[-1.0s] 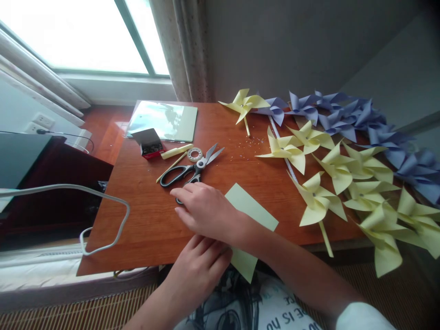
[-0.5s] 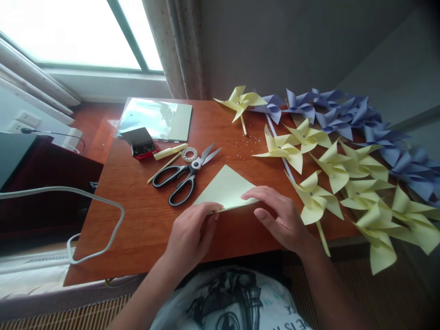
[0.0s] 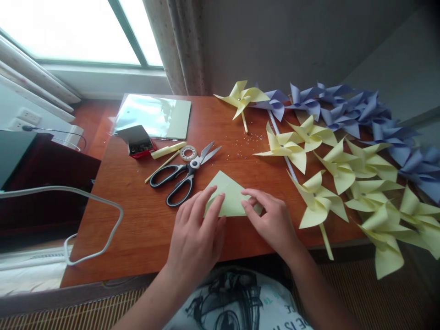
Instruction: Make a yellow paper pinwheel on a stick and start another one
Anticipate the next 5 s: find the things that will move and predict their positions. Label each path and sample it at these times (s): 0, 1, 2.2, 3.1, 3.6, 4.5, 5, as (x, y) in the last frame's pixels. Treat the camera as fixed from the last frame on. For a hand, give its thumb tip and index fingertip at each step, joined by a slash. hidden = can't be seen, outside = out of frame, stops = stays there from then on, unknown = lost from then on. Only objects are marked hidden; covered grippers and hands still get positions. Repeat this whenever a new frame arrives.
pale yellow square paper sheet: (227, 197) (217, 205) (234, 217) (235, 221) (236, 221) (232, 213) (229, 211)
left hand: (221, 218)/(225, 198) (248, 252)/(243, 219) (224, 202)/(225, 191) (230, 206)/(230, 209) (229, 205)/(229, 208) (232, 273)/(240, 253) unknown
right hand: (245, 201)/(241, 194) (226, 191)/(217, 184) (241, 204)/(237, 204) (236, 201)/(237, 204) (235, 200)/(237, 204) (238, 192)/(239, 195) (237, 191)/(238, 194)

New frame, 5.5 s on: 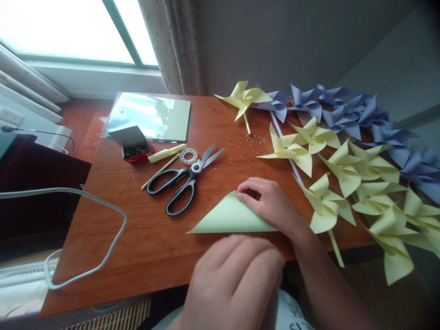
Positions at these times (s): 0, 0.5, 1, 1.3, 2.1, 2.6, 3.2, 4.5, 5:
pale yellow square paper sheet: (233, 215) (231, 204) (229, 203) (230, 202) (230, 202) (231, 207) (230, 209) (234, 207) (233, 213)
right hand: (238, 194)/(238, 199) (237, 190)/(238, 195) (238, 190)/(239, 194) (238, 190)/(239, 194) (236, 190)/(236, 194) (236, 190)/(236, 193) (237, 190)/(236, 193) (270, 255)/(252, 230) (266, 253)/(252, 231)

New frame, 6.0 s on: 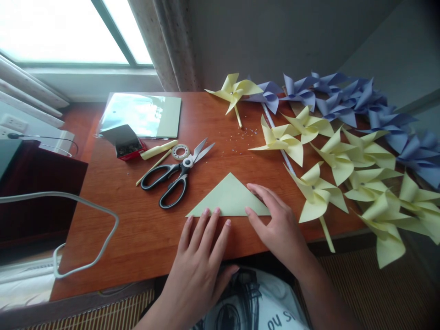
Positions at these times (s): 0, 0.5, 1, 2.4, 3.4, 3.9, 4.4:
pale yellow square paper sheet: (229, 198) (234, 197) (230, 204) (225, 204) (229, 207) (229, 197) (233, 207)
left hand: (235, 262)/(232, 223) (235, 253)/(235, 216) (209, 235)/(225, 215) (215, 233)/(223, 220) (213, 224)/(213, 206) (247, 253)/(250, 221) (222, 244)/(227, 214)
right hand: (250, 208)/(247, 187) (257, 213)/(258, 190) (235, 243)/(223, 233) (233, 281)/(221, 215) (244, 210)/(240, 186) (247, 207)/(240, 188) (257, 222)/(238, 224)

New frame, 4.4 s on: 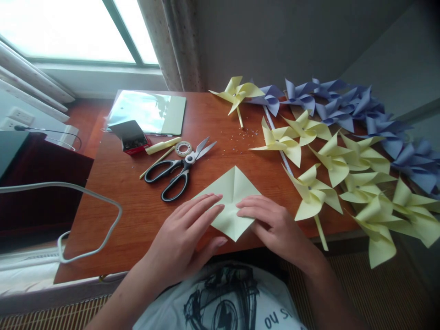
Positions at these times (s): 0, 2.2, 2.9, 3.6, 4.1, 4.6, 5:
pale yellow square paper sheet: (232, 202) (233, 202) (231, 203) (229, 199) (232, 205) (239, 212) (238, 214)
left hand: (219, 235)/(226, 207) (212, 215)/(220, 201) (213, 218)/(219, 215) (213, 214)/(216, 216) (219, 207)/(220, 189) (230, 201)/(228, 205) (230, 203)/(229, 207)

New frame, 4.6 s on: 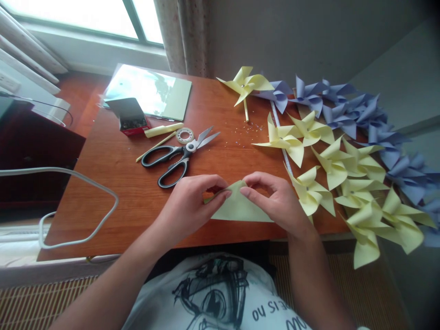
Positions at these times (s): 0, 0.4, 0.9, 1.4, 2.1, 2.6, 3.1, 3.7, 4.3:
pale yellow square paper sheet: (238, 204) (237, 206) (237, 209) (236, 209) (235, 208) (229, 180) (226, 182) (225, 182) (222, 181)
left hand: (229, 193)/(227, 197) (230, 195)/(227, 199) (230, 194)/(229, 200) (229, 195)/(226, 201) (227, 194)/(225, 199) (235, 206)/(236, 189) (237, 219)/(237, 195) (242, 227)/(235, 196) (244, 230)/(236, 197)
right hand: (240, 191)/(240, 189) (239, 186)/(239, 190) (239, 186)/(239, 190) (239, 185)/(239, 189) (238, 184)/(237, 189) (234, 165)/(230, 169) (234, 162)/(229, 165) (233, 163)/(229, 166) (235, 171)/(229, 171)

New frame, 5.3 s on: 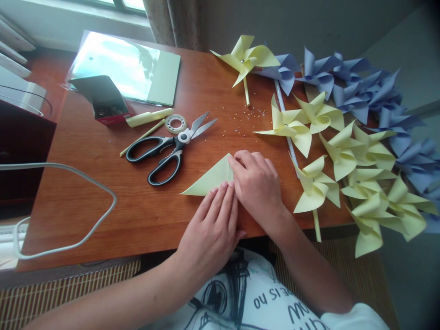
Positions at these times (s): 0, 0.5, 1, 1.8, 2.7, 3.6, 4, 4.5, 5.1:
pale yellow square paper sheet: (221, 177) (221, 178) (226, 177) (227, 178) (225, 182) (231, 185) (232, 195) (240, 203) (246, 198)
left hand: (245, 229)/(237, 194) (256, 249)/(241, 199) (254, 240)/(242, 198) (254, 241)/(244, 198) (197, 241)/(183, 198) (219, 245)/(226, 213) (222, 214)/(225, 196) (239, 205)/(231, 207) (247, 219)/(242, 212)
right hand: (234, 168)/(228, 160) (237, 170)/(227, 159) (246, 185)/(240, 178) (262, 202)/(254, 194) (250, 207)/(241, 194) (258, 198)/(251, 195) (259, 211)/(256, 207) (266, 218)/(268, 208) (241, 215)/(242, 188)

